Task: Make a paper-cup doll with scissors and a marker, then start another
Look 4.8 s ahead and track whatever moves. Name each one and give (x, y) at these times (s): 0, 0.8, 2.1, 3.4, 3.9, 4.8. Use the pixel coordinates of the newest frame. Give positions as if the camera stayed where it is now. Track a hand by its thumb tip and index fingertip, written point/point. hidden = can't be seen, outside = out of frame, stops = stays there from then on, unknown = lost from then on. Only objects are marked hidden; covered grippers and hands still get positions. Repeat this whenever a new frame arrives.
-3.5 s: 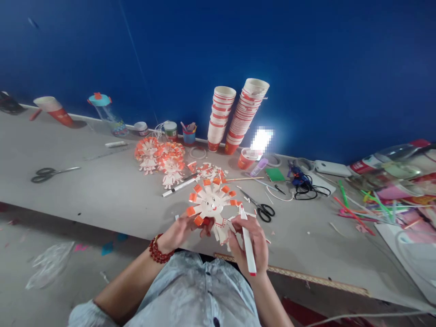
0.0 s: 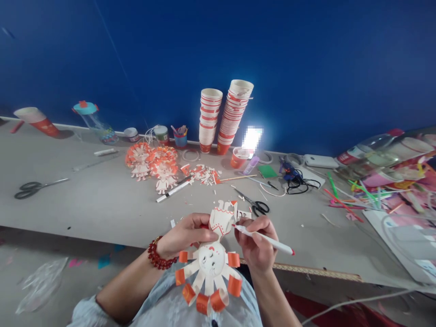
white marker with red end: (264, 240) (265, 241) (273, 239) (270, 245) stops

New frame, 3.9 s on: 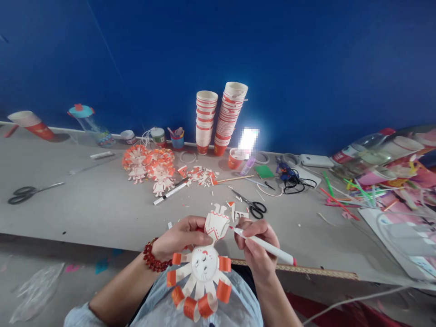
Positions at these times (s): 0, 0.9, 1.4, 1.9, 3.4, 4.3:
orange and white paper-cup doll: (204, 262) (204, 259) (199, 251) (204, 203) (178, 168) (139, 167)
white marker with red end: (265, 245) (267, 246) (240, 220) (248, 224) (242, 207) (225, 193)
right hand: (249, 238)/(246, 238) (254, 234)/(247, 233) (218, 220)/(219, 208) (230, 212)/(239, 203) (235, 203)/(232, 194) (215, 189)/(211, 183)

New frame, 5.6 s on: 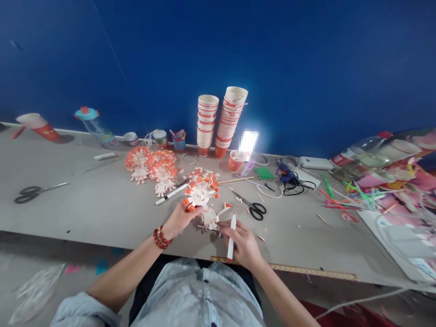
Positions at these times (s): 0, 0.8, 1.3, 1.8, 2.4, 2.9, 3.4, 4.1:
orange and white paper-cup doll: (203, 197) (213, 210) (214, 215) (215, 212) stops
white marker with red end: (232, 238) (232, 237) (241, 239) (234, 219) stops
left hand: (203, 207)/(201, 210) (209, 216)/(210, 217) (208, 218)/(210, 215) (207, 215)/(207, 217) stops
right hand: (228, 234)/(218, 231) (230, 236)/(219, 231) (231, 232)/(224, 222) (223, 218)/(223, 222) (222, 220)/(220, 223) (221, 221)/(220, 224) (222, 221)/(222, 226) (224, 224)/(224, 229)

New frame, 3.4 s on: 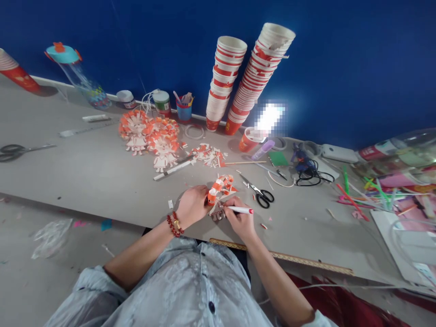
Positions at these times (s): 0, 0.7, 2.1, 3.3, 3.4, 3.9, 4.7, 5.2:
white marker with red end: (239, 209) (239, 210) (240, 208) (241, 209) (241, 209) (244, 209) (245, 209) (250, 209)
right hand: (226, 207)/(226, 212) (228, 210)/(228, 215) (227, 207)/(226, 210) (229, 209)/(228, 213) (228, 209)/(228, 213) (230, 208)/(230, 213) (231, 208)/(231, 213) (235, 204)/(233, 207)

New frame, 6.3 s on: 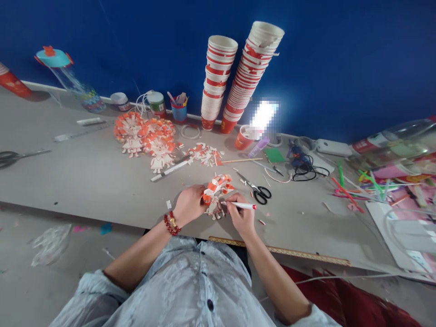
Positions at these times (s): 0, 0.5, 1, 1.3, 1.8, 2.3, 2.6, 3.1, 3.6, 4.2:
white marker with red end: (241, 204) (240, 205) (240, 205) (240, 205) (241, 206) (253, 208) (242, 215) (232, 210) stops
right hand: (229, 202)/(228, 206) (228, 203)/(227, 207) (229, 204)/(229, 209) (229, 205)/(228, 210) (230, 205)/(229, 210) (238, 202)/(236, 204) (226, 209)/(226, 210) (221, 207)/(220, 209) stops

